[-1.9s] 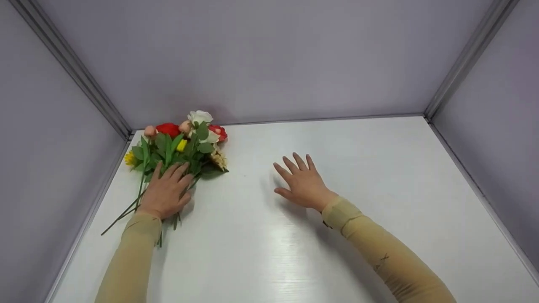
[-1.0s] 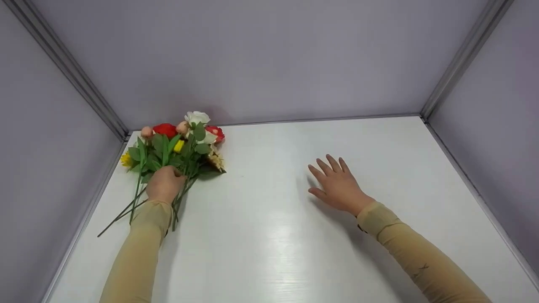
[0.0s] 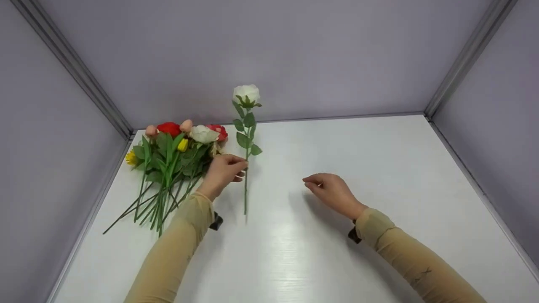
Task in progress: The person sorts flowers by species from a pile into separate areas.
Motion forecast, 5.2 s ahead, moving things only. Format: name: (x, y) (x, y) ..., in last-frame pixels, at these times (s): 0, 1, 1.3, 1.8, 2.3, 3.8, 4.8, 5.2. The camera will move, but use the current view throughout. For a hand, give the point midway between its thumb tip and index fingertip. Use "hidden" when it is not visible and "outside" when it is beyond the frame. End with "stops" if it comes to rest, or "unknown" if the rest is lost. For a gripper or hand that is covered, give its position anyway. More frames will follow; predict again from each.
white rose with leafy stem: (247, 143) (296, 145) (298, 146) (340, 139) (418, 149) (413, 152) stops
left hand: (249, 162) (298, 157) (299, 158) (326, 174) (368, 212) unknown
right hand: (305, 182) (298, 197) (300, 190) (350, 177) (423, 181) (423, 182) (354, 173) (304, 186)

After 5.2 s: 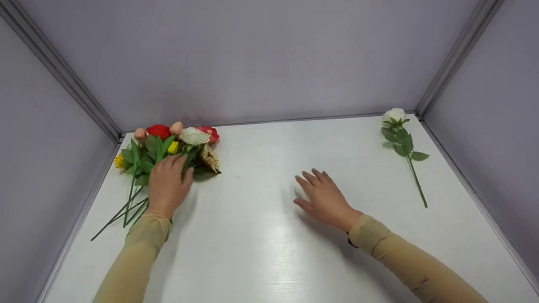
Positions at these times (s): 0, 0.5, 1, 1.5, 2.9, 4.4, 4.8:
pink tulip: (134, 172) (134, 172) (135, 171) (136, 168) (271, 150) (330, 152) (336, 154)
left hand: (191, 162) (127, 182) (136, 182) (138, 181) (276, 159) (310, 186) unknown
right hand: (296, 187) (245, 203) (236, 208) (239, 209) (279, 187) (335, 171) (343, 171)

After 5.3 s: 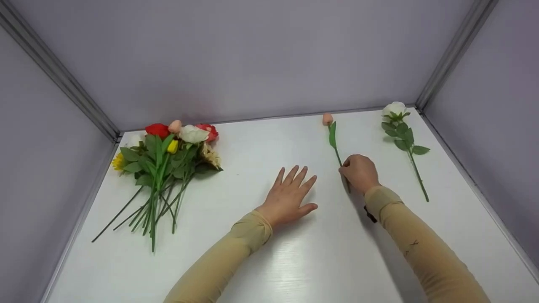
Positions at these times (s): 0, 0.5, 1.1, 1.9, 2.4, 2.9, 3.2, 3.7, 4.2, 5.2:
pink tulip: (158, 163) (158, 163) (158, 163) (158, 163) (158, 164) (157, 159) (176, 149) (248, 148) (280, 154) (296, 158)
right hand: (343, 168) (340, 163) (295, 171) (221, 213) (223, 217) (231, 210) (244, 197) (266, 185) (285, 192) (303, 180)

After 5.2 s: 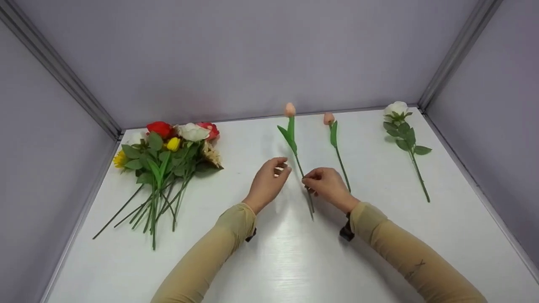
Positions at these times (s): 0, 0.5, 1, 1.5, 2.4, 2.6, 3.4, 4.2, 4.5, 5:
pink tulip: (296, 157) (325, 152) stops
yellow tulip: (159, 183) (159, 183) (159, 183) (159, 183) (159, 183) (159, 183) (155, 184) (172, 163) (215, 167) (273, 159)
left hand: (291, 164) (311, 200) unknown
right hand: (303, 180) (332, 170) (337, 170) (336, 163) (278, 184) (257, 196) (229, 213) (253, 199) (266, 191) (288, 186)

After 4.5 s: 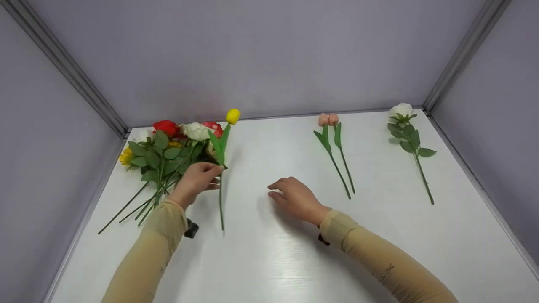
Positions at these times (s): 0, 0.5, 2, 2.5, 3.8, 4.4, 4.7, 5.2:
yellow tulip: (221, 165) (278, 159) (309, 153) (321, 154) stops
left hand: (224, 168) (280, 160) (300, 166) unknown
right hand: (270, 191) (292, 186) (314, 175) (327, 171) (276, 180) (224, 212) (231, 211) (237, 207)

